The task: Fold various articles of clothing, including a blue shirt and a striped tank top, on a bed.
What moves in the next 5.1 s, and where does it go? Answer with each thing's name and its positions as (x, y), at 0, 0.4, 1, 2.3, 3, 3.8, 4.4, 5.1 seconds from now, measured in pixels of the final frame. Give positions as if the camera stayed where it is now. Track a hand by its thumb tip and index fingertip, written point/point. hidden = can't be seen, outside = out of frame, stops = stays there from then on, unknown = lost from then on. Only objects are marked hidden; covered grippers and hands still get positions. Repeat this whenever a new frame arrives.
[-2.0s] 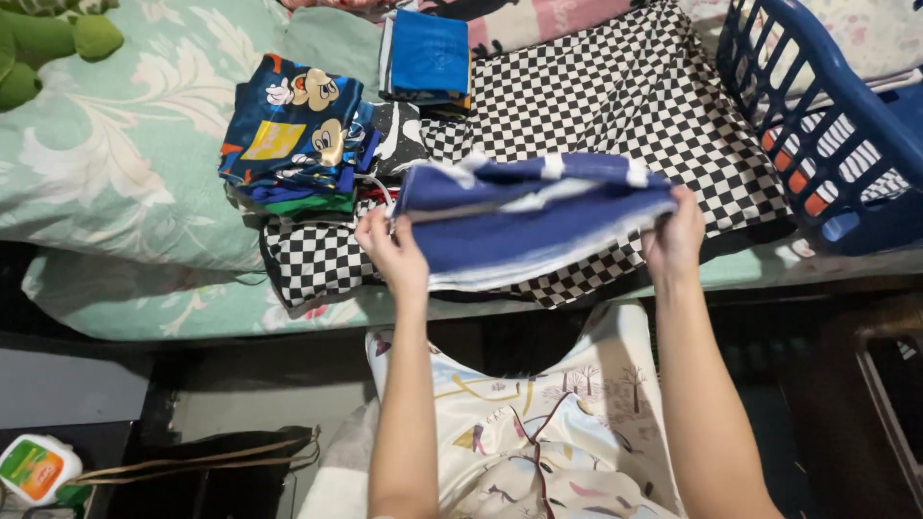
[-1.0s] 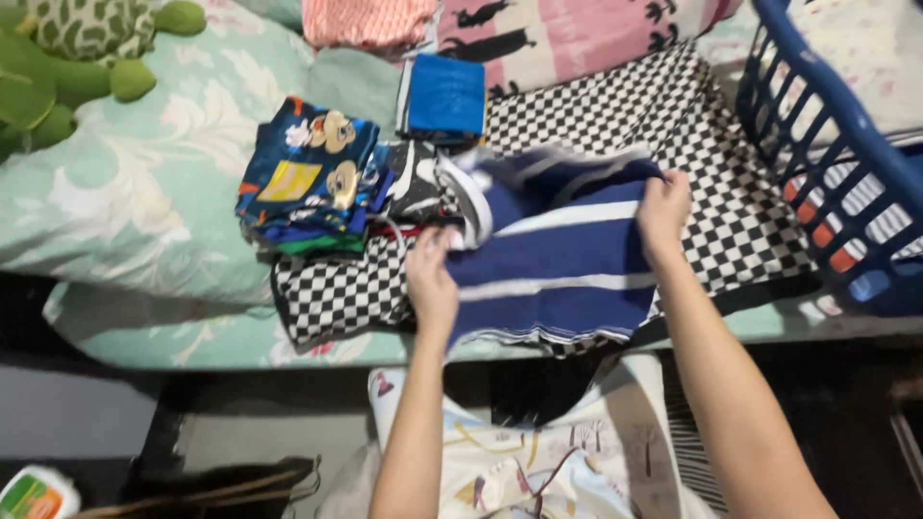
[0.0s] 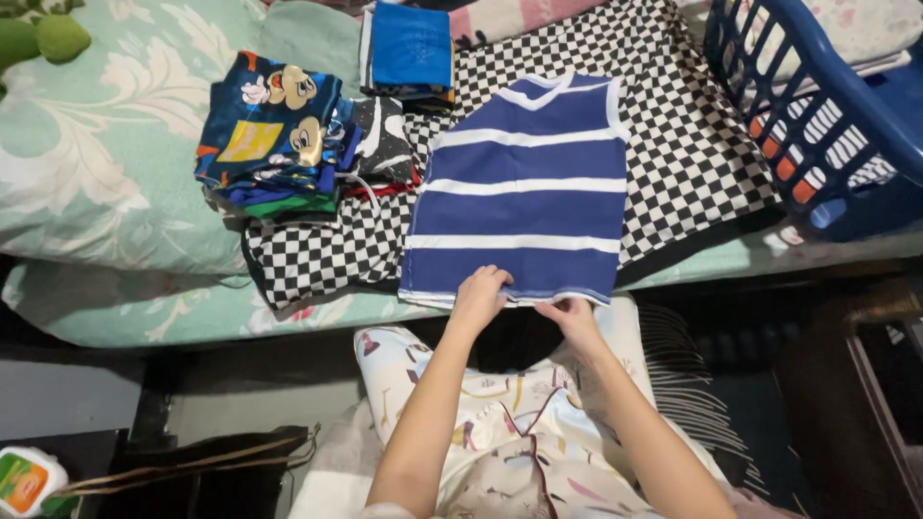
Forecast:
navy and white striped tank top: (522, 202) (540, 209) (578, 265) (539, 253) (517, 285) (525, 282) (496, 295) (495, 298)
left hand: (503, 298)/(510, 280) (536, 276)/(540, 251) (468, 211)/(470, 211) (463, 222)/(465, 227) (454, 223)/(462, 229) (454, 232)/(444, 240) (428, 221)/(425, 235) (483, 232)/(461, 224)
right hand: (539, 305)/(542, 291) (581, 286)/(587, 277) (684, 288)/(664, 269) (633, 247)/(638, 252) (567, 270)/(571, 259) (574, 272)/(595, 273) (562, 259)/(566, 261) (553, 241)/(533, 242)

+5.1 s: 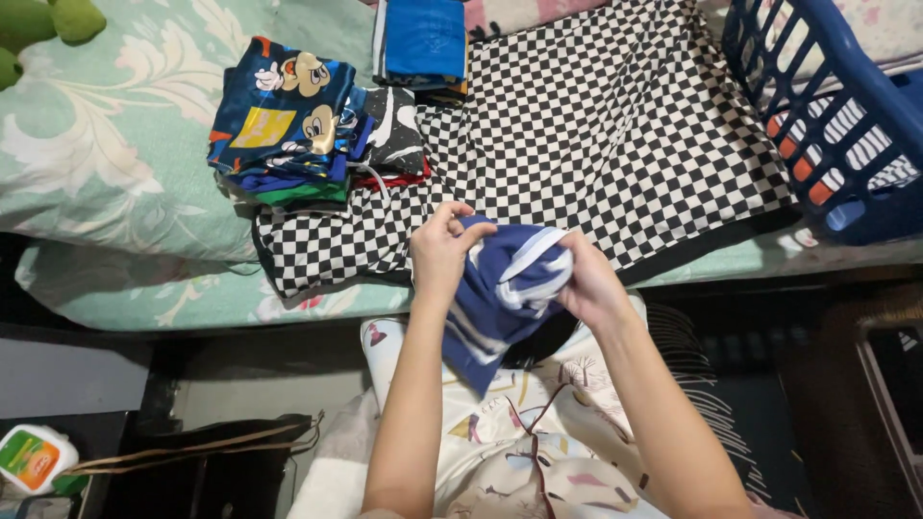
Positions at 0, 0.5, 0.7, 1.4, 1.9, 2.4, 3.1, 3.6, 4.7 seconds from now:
navy and white striped tank top: (502, 291) (547, 284) (552, 266) (545, 298) (549, 269) (546, 272) (558, 271) (541, 275) (564, 184)
left hand: (491, 224)/(469, 216) (475, 246)/(472, 241) (476, 214)/(469, 202) (495, 315)/(474, 312) (501, 245)/(436, 195) (468, 276)/(463, 258) (500, 269)/(461, 221) (428, 231)/(426, 241) (466, 190)/(419, 166)
right hand: (561, 235)/(541, 236) (642, 222)/(643, 209) (672, 195)/(682, 188) (601, 283)/(613, 291) (633, 237)/(627, 227) (602, 276)/(602, 271) (631, 247)/(667, 222) (560, 269)/(574, 258) (688, 179)/(689, 177)

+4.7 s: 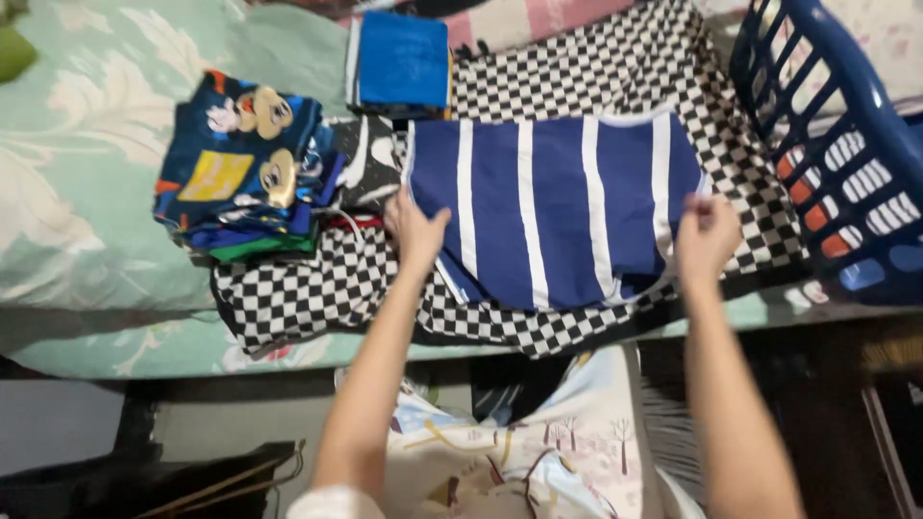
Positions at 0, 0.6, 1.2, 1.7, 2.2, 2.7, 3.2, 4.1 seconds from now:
navy and white striped tank top: (555, 209) (561, 210) (542, 240) (539, 239) (535, 242) (537, 247) (540, 257) (541, 262)
left hand: (450, 213)/(400, 186) (472, 285)/(453, 267) (401, 319)/(405, 311) (442, 320)/(440, 306) (582, 333)/(586, 309) (580, 359)/(579, 351) (552, 319)/(565, 317) (577, 367)/(586, 349)
right hand: (690, 206)/(691, 204) (599, 280)/(596, 276) (640, 304)/(625, 290) (674, 296)/(695, 294) (686, 303)/(682, 295) (695, 288)/(686, 287) (688, 279)/(666, 280) (659, 317)/(670, 323)

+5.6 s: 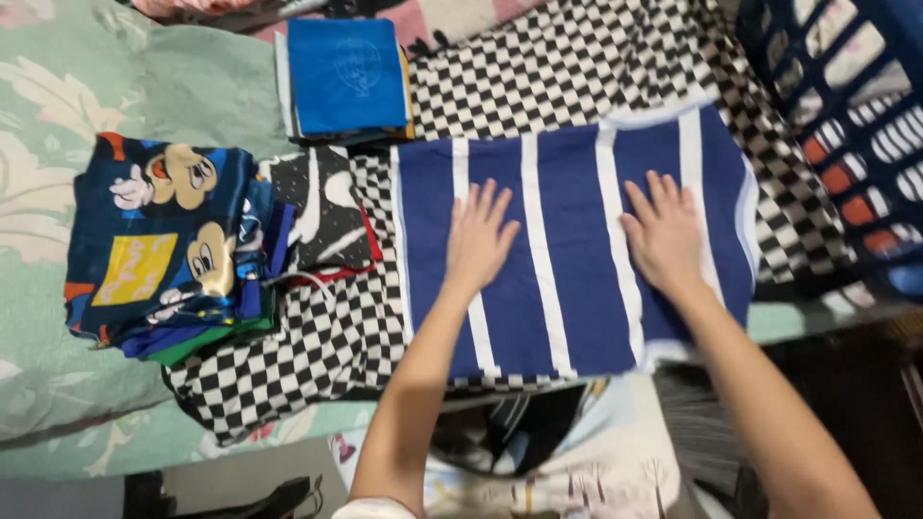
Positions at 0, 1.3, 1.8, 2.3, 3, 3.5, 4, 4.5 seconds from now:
navy and white striped tank top: (570, 248) (571, 243) (579, 208) (563, 179) (569, 183) (570, 201) (558, 252) (552, 250)
left hand: (517, 222)/(506, 187) (420, 362)/(445, 331) (408, 254)/(414, 235) (414, 216)/(400, 199) (411, 223)/(395, 204) (394, 247)/(396, 263) (395, 337)/(396, 340) (542, 331)/(551, 309)
right hand: (624, 217)/(634, 183) (750, 314)/(760, 296) (766, 234)/(766, 237) (730, 203)/(712, 187) (770, 158)/(760, 157) (770, 217)/(759, 238) (762, 243)/(764, 238) (597, 303)/(586, 287)

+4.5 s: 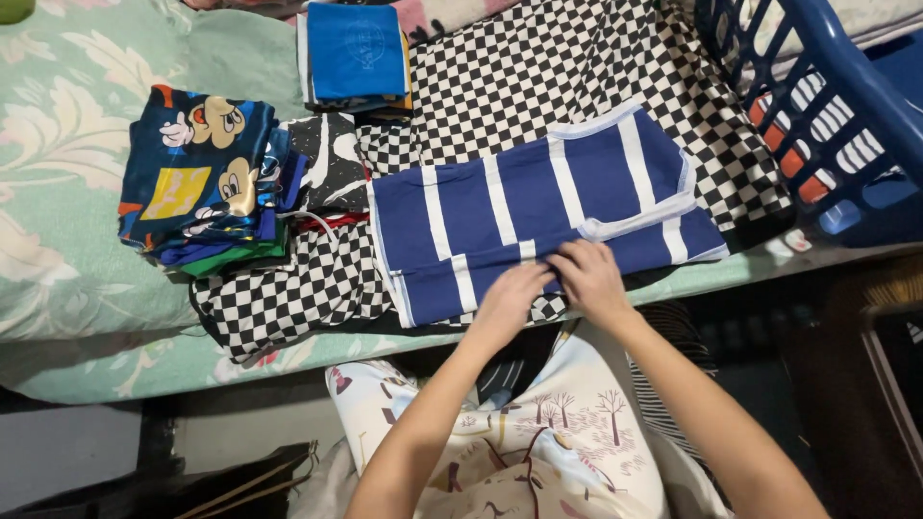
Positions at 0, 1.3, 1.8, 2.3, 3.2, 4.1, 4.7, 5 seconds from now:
navy and white striped tank top: (537, 219) (544, 214) (559, 224) (555, 241) (548, 237) (546, 240) (542, 233) (556, 235)
left hand: (526, 289)/(535, 270) (487, 215)/(471, 177) (451, 184)/(426, 154) (408, 266)/(419, 256) (548, 263)/(541, 217) (456, 267)/(430, 229) (505, 267)/(515, 229) (522, 278)/(534, 244)
right hand: (577, 269)/(566, 252) (555, 194)/(562, 154) (586, 148)/(600, 114) (666, 184)/(665, 182) (688, 157)/(689, 145) (653, 218)/(686, 179) (697, 220)/(703, 208) (688, 203)/(697, 200)

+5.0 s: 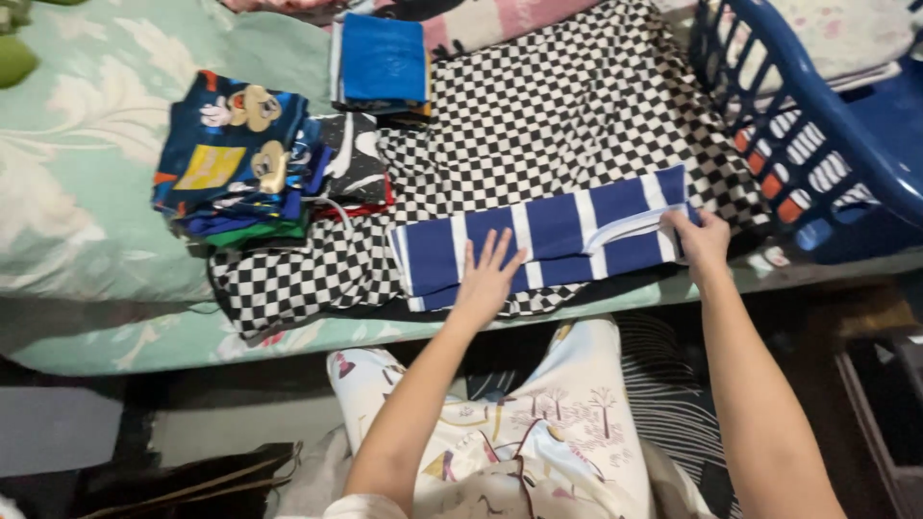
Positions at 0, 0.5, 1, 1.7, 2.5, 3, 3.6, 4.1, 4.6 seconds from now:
navy and white striped tank top: (542, 241) (488, 259) (487, 259) (550, 247) (538, 240) (534, 242) (533, 244) (538, 241) (532, 236)
left hand: (510, 279)/(522, 248) (531, 222)/(514, 207) (496, 219)/(489, 221) (574, 240)/(556, 199) (392, 237)/(369, 237) (413, 258)/(379, 257) (411, 276)/(396, 282) (397, 229)/(378, 217) (407, 280)/(381, 267)
right hand: (661, 215)/(670, 214) (516, 279)/(519, 257) (533, 298)/(538, 242) (645, 239)/(650, 231) (661, 185)/(671, 194) (654, 176)/(664, 188) (659, 183)/(654, 189) (653, 168)/(652, 175) (677, 230)/(677, 227)

